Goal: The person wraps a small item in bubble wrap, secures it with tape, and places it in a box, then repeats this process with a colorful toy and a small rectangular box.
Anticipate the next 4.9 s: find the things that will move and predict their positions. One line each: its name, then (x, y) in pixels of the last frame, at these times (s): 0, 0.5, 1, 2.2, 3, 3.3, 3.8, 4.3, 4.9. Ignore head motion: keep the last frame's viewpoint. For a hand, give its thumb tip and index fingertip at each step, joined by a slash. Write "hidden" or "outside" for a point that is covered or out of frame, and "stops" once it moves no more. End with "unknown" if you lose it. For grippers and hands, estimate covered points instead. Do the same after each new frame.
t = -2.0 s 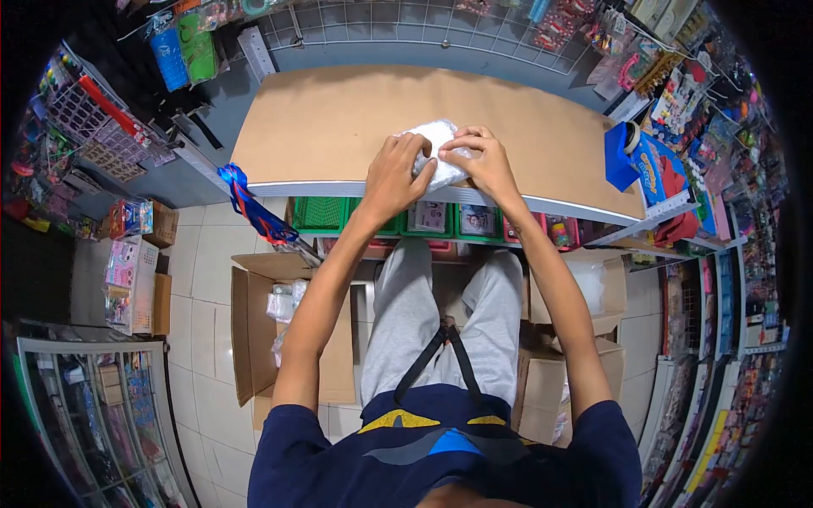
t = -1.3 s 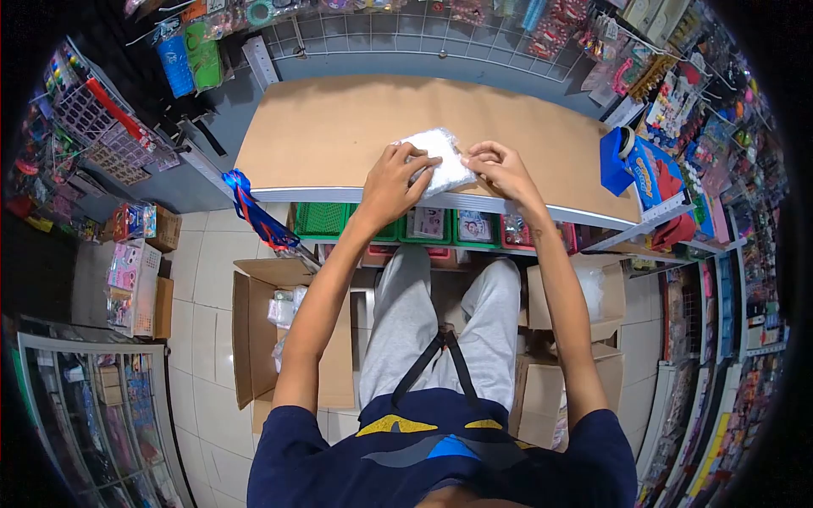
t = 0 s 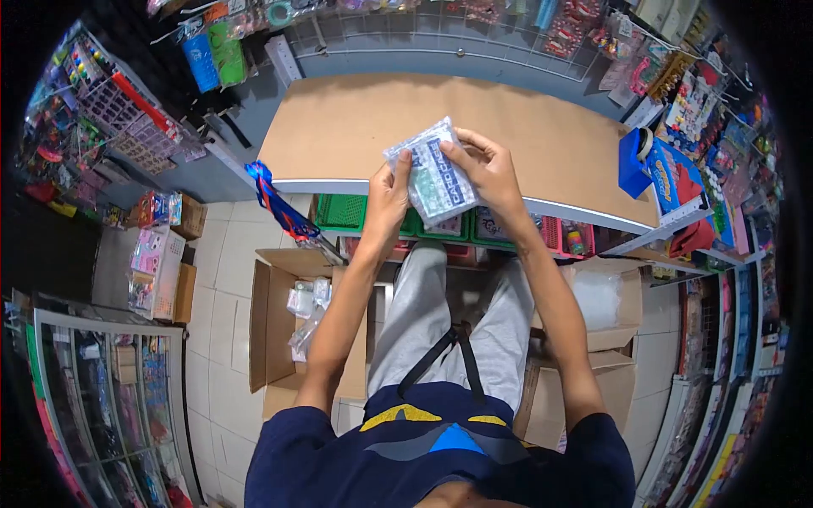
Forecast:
bubble-wrapped packet with blue label: (432, 173) (369, 332) (316, 361) (328, 371) hidden hidden hidden hidden hidden
left hand: (404, 149)/(426, 162) (348, 325)/(361, 320) (306, 368)/(312, 365) (313, 373)/(299, 366) (345, 354)/(329, 344) (352, 307)/(339, 296) (431, 205)/(435, 195) (472, 169)/(464, 151) (469, 168)/(463, 151)
right hand: (440, 150)/(439, 138) (362, 315)/(370, 305) (441, 299)/(442, 292) (501, 320)/(498, 309) (519, 307)/(521, 298) (554, 340)/(555, 336) (591, 328)/(593, 326) (569, 311)/(576, 308) (564, 296)/(572, 294)

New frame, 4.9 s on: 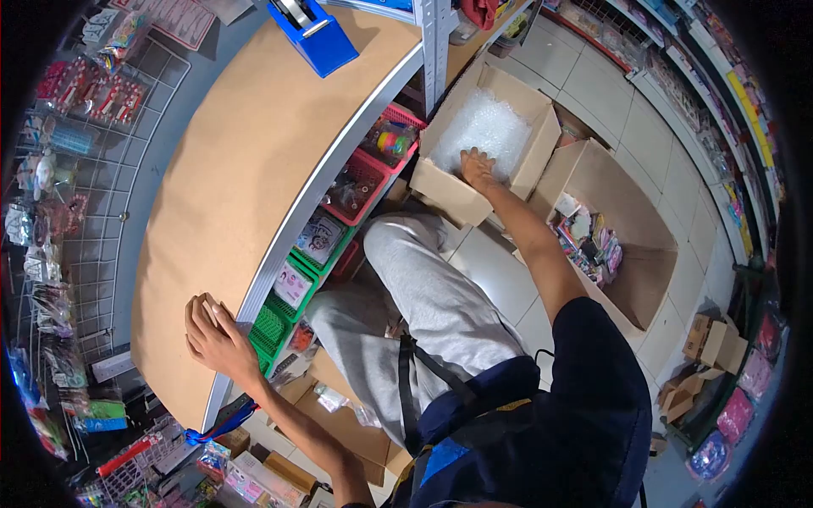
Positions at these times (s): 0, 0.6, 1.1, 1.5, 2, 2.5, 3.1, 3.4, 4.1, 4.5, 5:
bubble wrap sheet: hidden hidden (484, 137) (480, 146) (499, 148) (504, 169) (486, 138) (474, 157) (469, 193) (334, 236) (190, 270)
bubble wrap sheet: hidden hidden hidden hidden hidden hidden (533, 150) (564, 125) (511, 106) (481, 143) (481, 143)
right hand: (457, 168)/(462, 155) (459, 159)/(468, 155) (501, 117)/(503, 125) (507, 114)/(513, 113) (518, 105)/(513, 105) (515, 133)/(526, 132) (541, 145)/(550, 125) (586, 130)/(588, 121) (501, 198)/(490, 179) (377, 334)/(345, 290) (223, 272)/(205, 241)

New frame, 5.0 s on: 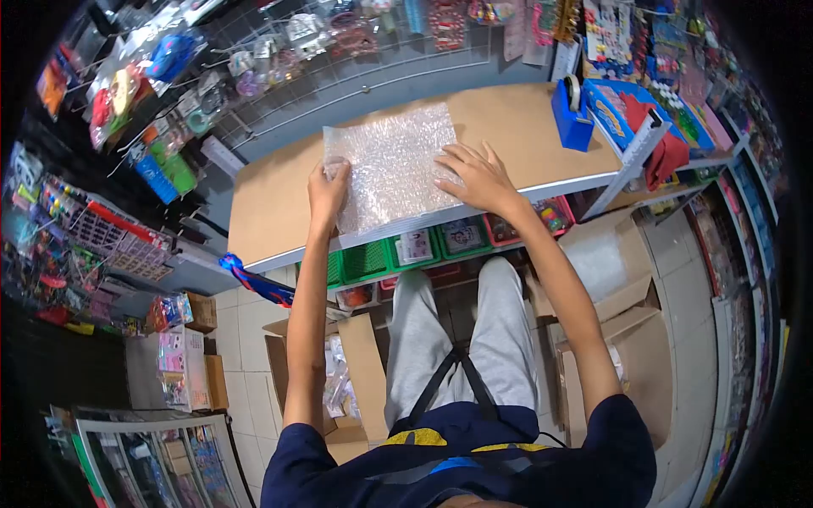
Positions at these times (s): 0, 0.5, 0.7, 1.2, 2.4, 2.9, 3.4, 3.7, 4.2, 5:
left hand: (348, 165)/(337, 161) (389, 178)/(381, 153) (387, 179)/(381, 152) unknown
right hand: (439, 184)/(440, 159) (435, 169)/(436, 149) (437, 167)/(440, 147) (439, 168)/(436, 157) (503, 242)/(507, 237) (620, 399)/(617, 400) (586, 383)/(590, 375) (594, 383)/(603, 372) (577, 368)/(581, 364) (587, 361)/(589, 363)

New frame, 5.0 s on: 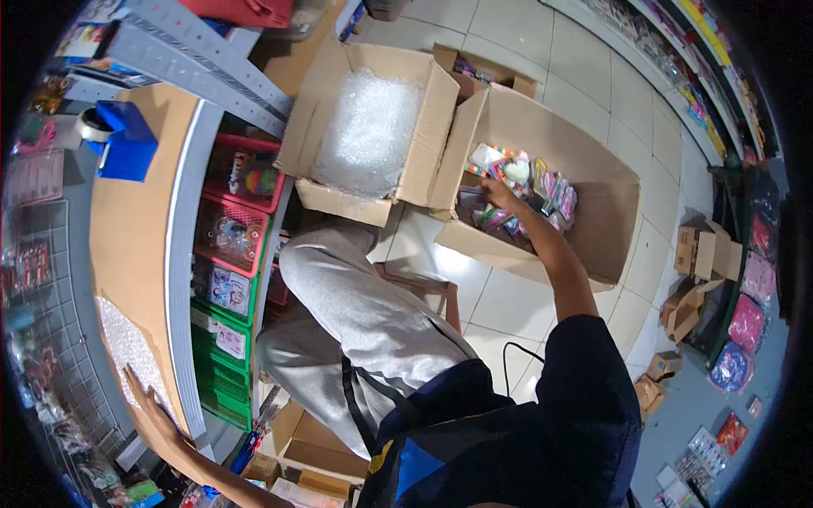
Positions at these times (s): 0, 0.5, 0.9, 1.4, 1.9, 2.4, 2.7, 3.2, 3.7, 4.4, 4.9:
small gray rectangular box with white label: (471, 190) (532, 145) (437, 148) (148, 375) (136, 390) (140, 394) (108, 376) (131, 403) (122, 397) (149, 402) (140, 388)
left hand: (150, 389)/(127, 369) (150, 385)/(129, 367) (152, 383)/(129, 366) (150, 402)/(129, 387) (157, 407)/(131, 397) (163, 409)/(131, 399) (163, 408)/(132, 399) (163, 415)/(130, 405) (150, 420)/(125, 412) (164, 414)/(136, 400) (173, 418)/(134, 406)
right hand: (473, 194)/(478, 192) (558, 135)/(539, 124) (494, 126)/(410, 110) (122, 375)/(138, 363) (160, 402)/(117, 377) (152, 402)/(121, 379) (88, 371)/(108, 363) (135, 411)/(122, 390) (126, 395)/(113, 386) (154, 426)/(155, 407) (157, 392)/(119, 370)

